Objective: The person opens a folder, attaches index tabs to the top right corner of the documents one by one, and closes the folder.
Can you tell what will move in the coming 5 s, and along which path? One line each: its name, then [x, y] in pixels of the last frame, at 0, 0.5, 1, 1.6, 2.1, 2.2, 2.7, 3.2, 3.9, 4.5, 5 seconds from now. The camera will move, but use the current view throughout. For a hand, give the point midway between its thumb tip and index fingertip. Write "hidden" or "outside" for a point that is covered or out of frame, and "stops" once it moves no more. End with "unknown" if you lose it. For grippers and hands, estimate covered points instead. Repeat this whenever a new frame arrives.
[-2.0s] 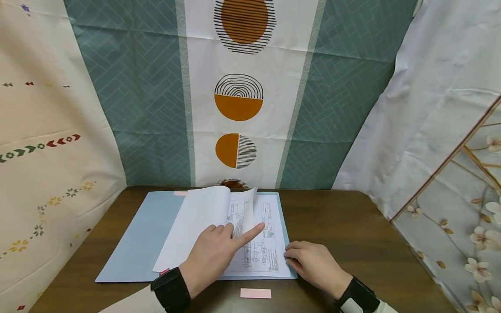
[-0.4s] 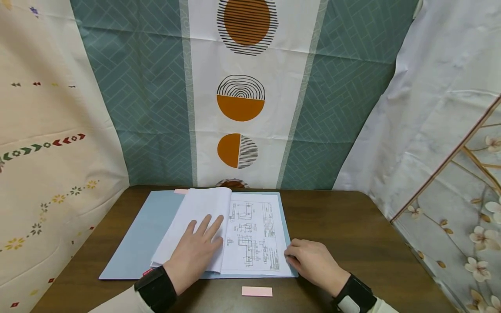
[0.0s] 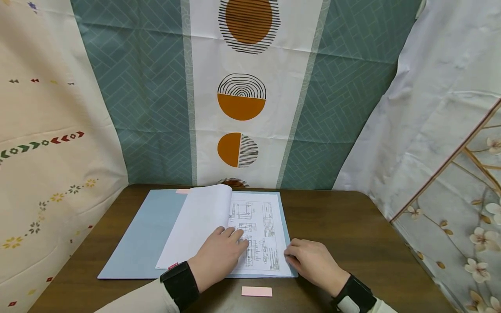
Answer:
left hand: [239, 249] [240, 247] [236, 247] [236, 249] [241, 254] [241, 257] [247, 279] [250, 298] stops

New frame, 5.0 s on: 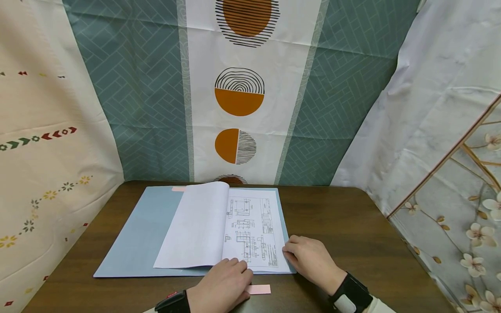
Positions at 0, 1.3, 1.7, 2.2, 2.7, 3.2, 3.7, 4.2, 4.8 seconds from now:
pad of pink index tabs: [258, 290] [259, 289] [264, 264] [265, 231] stops
left hand: [247, 294] [247, 293] [252, 263] [255, 234] [253, 231] [253, 230] [254, 231] stops
right hand: [283, 256] [283, 256] [283, 256] [282, 255] [282, 249] [269, 233] stops

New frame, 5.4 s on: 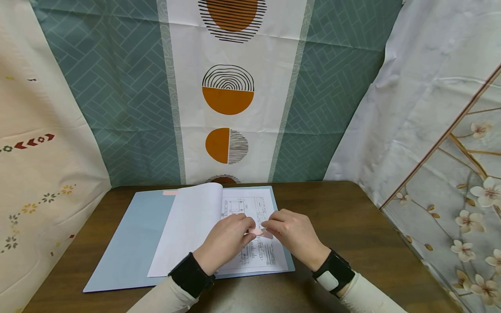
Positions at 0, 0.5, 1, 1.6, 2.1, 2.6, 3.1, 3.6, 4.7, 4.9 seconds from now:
pad of pink index tabs: [259, 233] [261, 233] [262, 236] [259, 238] [253, 249] [254, 281] [254, 292] [253, 294] stops
single pink index tab: hidden hidden hidden [266, 220] [266, 224] [266, 227] [268, 230] [268, 230] [272, 216] [272, 207]
left hand: [252, 236] [253, 237] [253, 239] [251, 241] [243, 253] [246, 283] [243, 298] [242, 298] [237, 255] [238, 255]
right hand: [263, 231] [263, 230] [262, 230] [271, 226] [272, 229] [273, 232] [274, 233] [275, 235] [276, 217] [276, 207]

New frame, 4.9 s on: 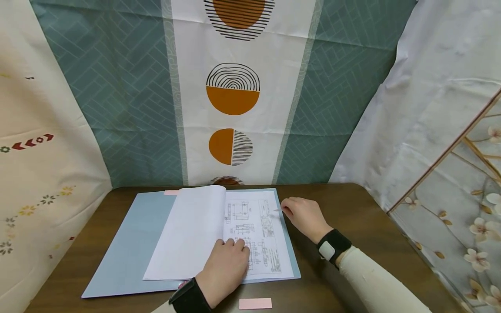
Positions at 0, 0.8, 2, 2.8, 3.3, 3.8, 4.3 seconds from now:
single pink index tab: [277, 210] [270, 194] [272, 196] stops
left hand: [242, 260] [244, 260] [244, 260] [244, 261] [244, 261] [259, 226] [270, 216]
right hand: [281, 211] [274, 194] [275, 197] stops

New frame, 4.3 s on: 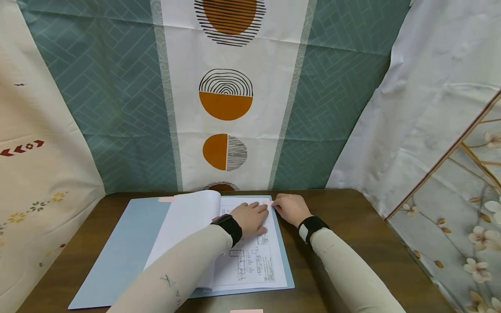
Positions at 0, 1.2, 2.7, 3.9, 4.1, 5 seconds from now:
left hand: [265, 222] [265, 215] [256, 219] [259, 282] stops
right hand: [272, 206] [272, 206] [272, 207] [281, 248] [282, 255] [284, 281]

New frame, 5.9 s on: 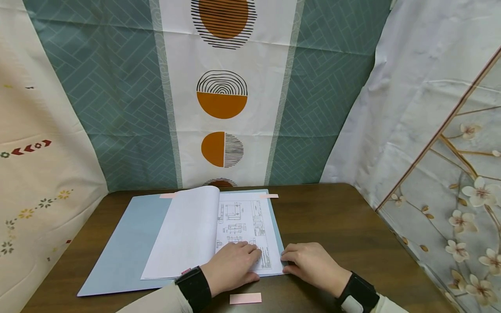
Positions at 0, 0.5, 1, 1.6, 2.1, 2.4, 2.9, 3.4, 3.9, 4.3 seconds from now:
white document page: [246, 232] [246, 232] [246, 232] [246, 232] [246, 232] [246, 232] [247, 232] [247, 227] [247, 215] [228, 213]
single pink index tab: [269, 196] [269, 196] [269, 196] [269, 196] [269, 196] [269, 196] [269, 196] [269, 195] [261, 188] [220, 169]
left hand: [258, 270] [258, 270] [258, 271] [258, 271] [258, 271] [259, 272] [259, 267] [257, 253] [243, 241] [215, 244]

